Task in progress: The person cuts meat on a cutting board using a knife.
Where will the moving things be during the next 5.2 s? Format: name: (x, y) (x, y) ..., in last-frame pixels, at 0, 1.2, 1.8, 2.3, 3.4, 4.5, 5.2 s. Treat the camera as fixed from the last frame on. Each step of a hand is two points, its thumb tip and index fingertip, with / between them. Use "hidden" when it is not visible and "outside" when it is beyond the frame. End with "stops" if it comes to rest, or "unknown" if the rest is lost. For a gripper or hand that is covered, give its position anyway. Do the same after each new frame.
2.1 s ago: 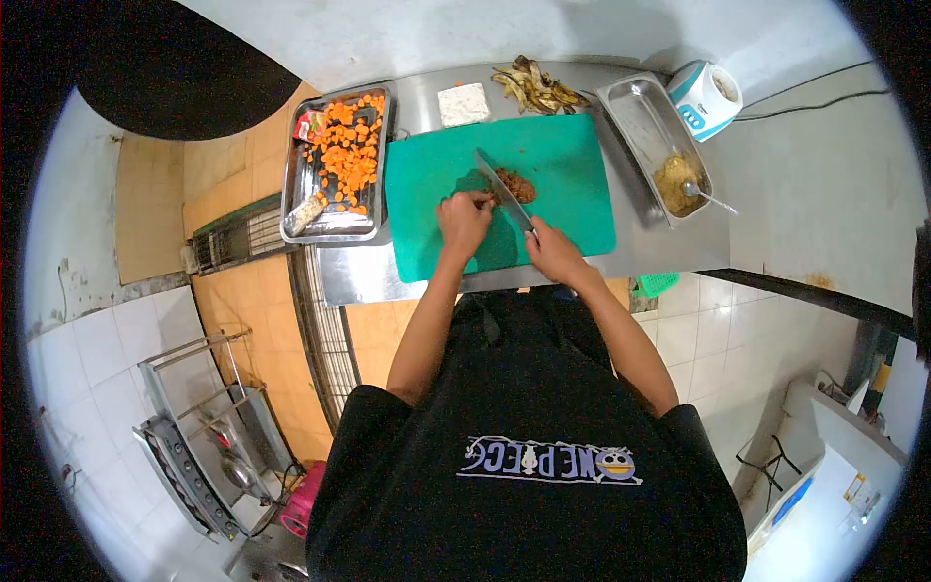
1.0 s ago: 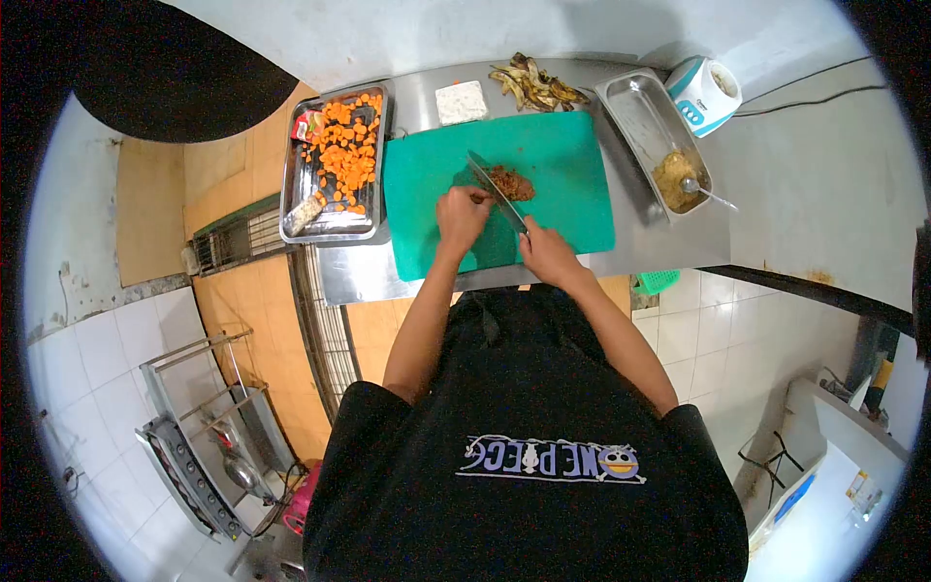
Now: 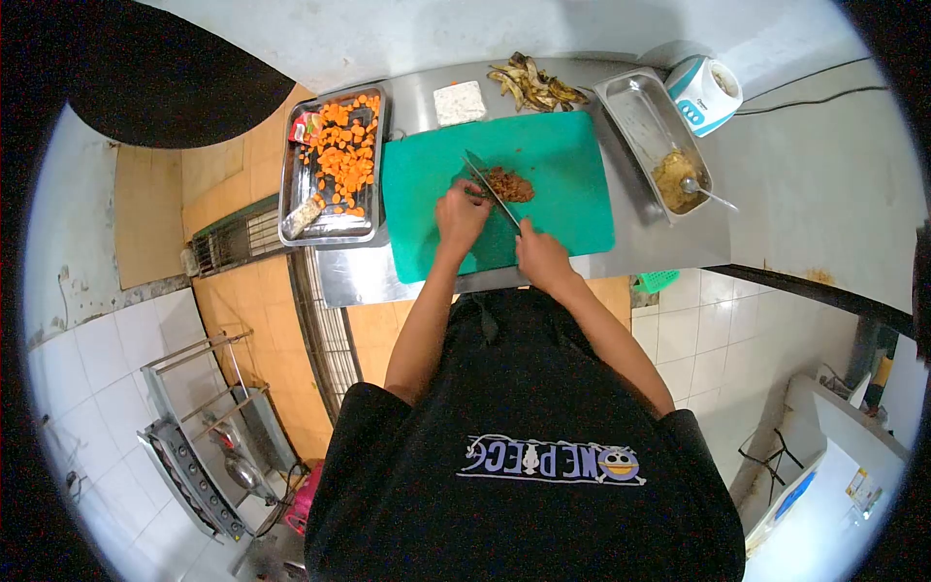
right hand: (518, 240)/(527, 231) (518, 237)/(525, 227) (525, 238)/(531, 227) (529, 236)/(533, 221) (526, 230)/(525, 205) (520, 234)/(507, 196) (522, 237)/(510, 199)

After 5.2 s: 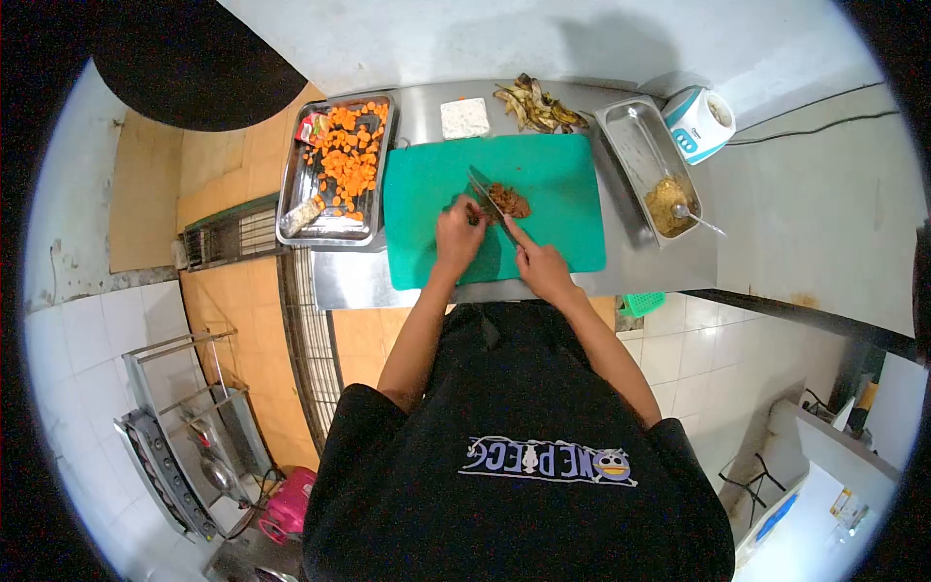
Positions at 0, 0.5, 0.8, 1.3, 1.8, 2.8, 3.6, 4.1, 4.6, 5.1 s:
steel kitchen knife: (503, 220) (502, 222) (500, 221) (509, 224) (524, 228) (521, 225) (510, 236) (510, 244) stops
left hand: (484, 216)/(475, 209) (484, 217)/(476, 210) (482, 217)/(473, 209) (483, 217)/(478, 211) (485, 216)/(481, 209) (530, 252)/(525, 215) (511, 256)/(507, 220) (509, 261)/(505, 226) (500, 253)/(501, 224) (492, 248)/(493, 218)
right hand: (517, 252)/(508, 214) (519, 254)/(508, 218) (518, 252)/(505, 217) (519, 251)/(516, 210) (528, 261)/(528, 232) (534, 259)/(540, 237) (518, 262)/(533, 246) (514, 268)/(527, 259) stops

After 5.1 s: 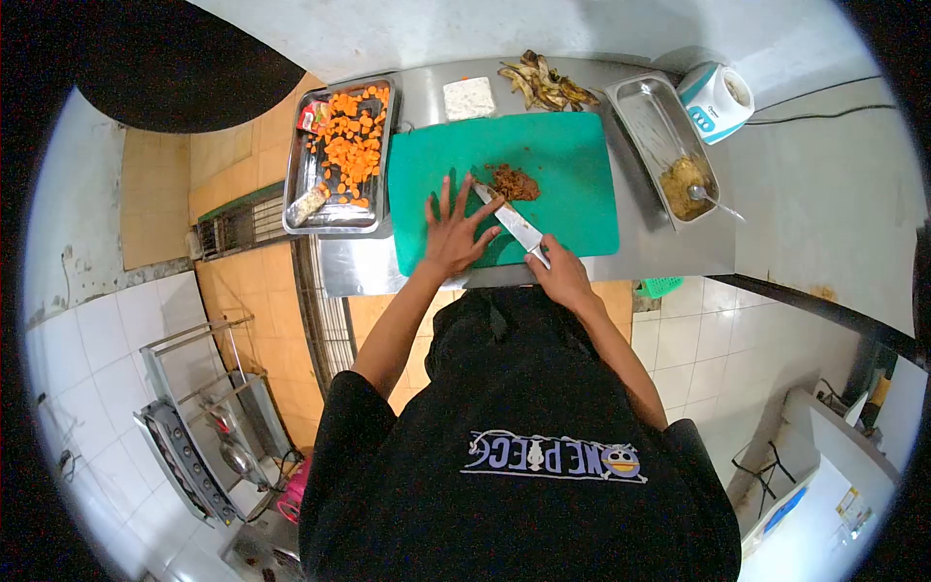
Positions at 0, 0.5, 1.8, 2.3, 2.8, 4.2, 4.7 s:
steel kitchen knife: (522, 231) (525, 231) (543, 239) (547, 235) (550, 221) (540, 220) (550, 221)
left hand: (499, 232)/(500, 201) (489, 220)/(488, 192) (426, 193)/(494, 177) (441, 186)/(495, 181) (413, 205)/(480, 171) (425, 189)/(464, 169) (503, 205)/(497, 183)
right hand: (528, 258)/(541, 244) (532, 260)/(547, 249) (565, 270)/(573, 268) (566, 261)/(576, 269) (563, 260)/(570, 264) (557, 247)/(559, 269) (564, 246)/(568, 265)

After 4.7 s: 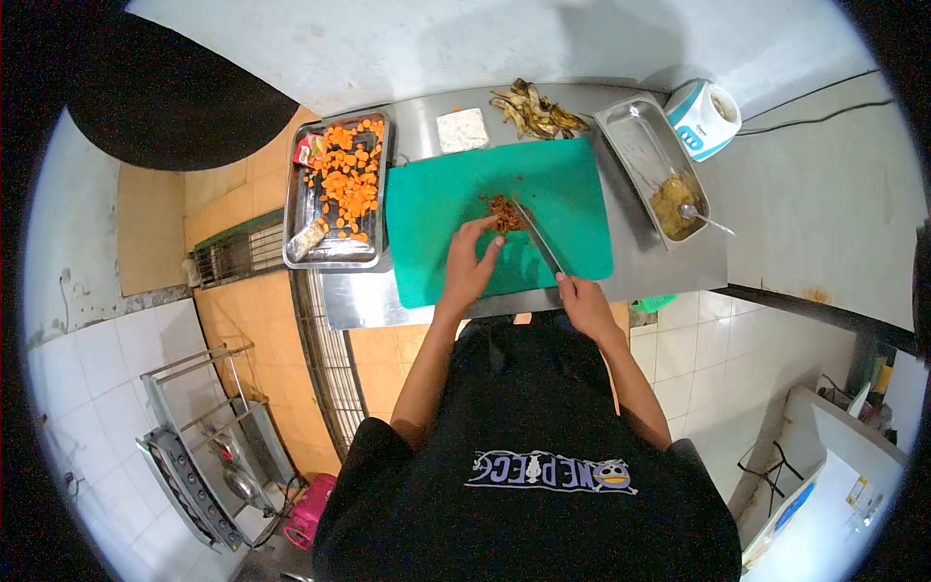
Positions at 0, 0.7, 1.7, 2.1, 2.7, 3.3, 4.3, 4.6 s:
steel kitchen knife: (545, 250) (555, 259) (560, 254) (561, 262) (561, 273) (575, 268) (561, 257) (564, 255)
left hand: (500, 239)/(493, 217) (544, 279)/(536, 241) (546, 267)/(544, 235) unknown
right hand: (560, 275)/(564, 292) (568, 269)/(560, 286) (572, 269)/(567, 280) (572, 279)/(569, 290) (571, 291)/(571, 298) (585, 287)/(580, 291) (578, 284)/(581, 274) (579, 279)/(580, 271)

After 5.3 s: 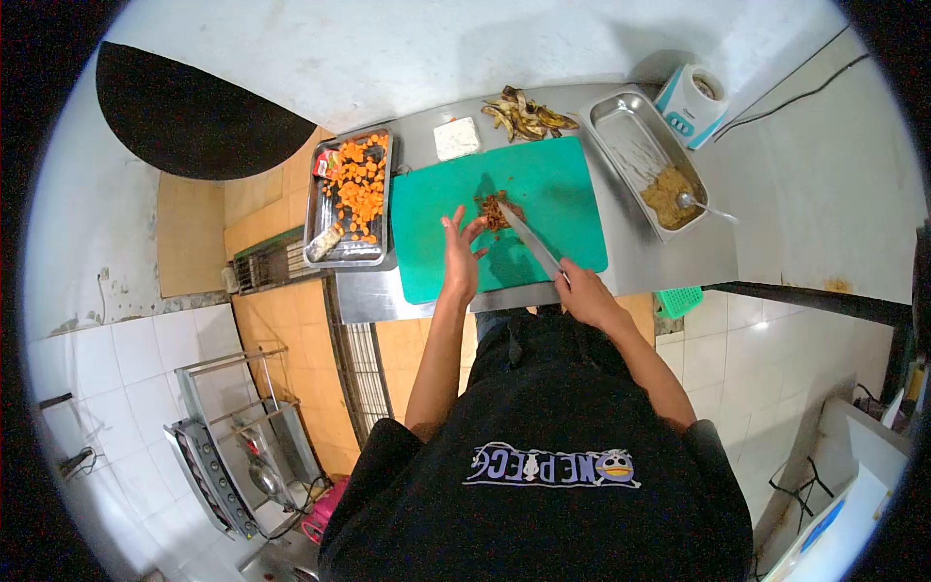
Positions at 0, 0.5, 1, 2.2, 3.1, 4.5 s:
steel kitchen knife: (541, 255) (543, 256) (543, 256) (539, 241) (547, 230) (539, 230)
left hand: (444, 217)/(463, 207) (445, 214)/(463, 206) (445, 213)/(464, 206) (455, 210)/(484, 203) (445, 206)/(481, 197) (433, 224)/(491, 202)
right hand: (556, 273)/(563, 272) (560, 275)/(566, 274) (561, 276)/(567, 276) (551, 262)/(549, 265) (560, 254)/(564, 250) (556, 258)/(563, 254)

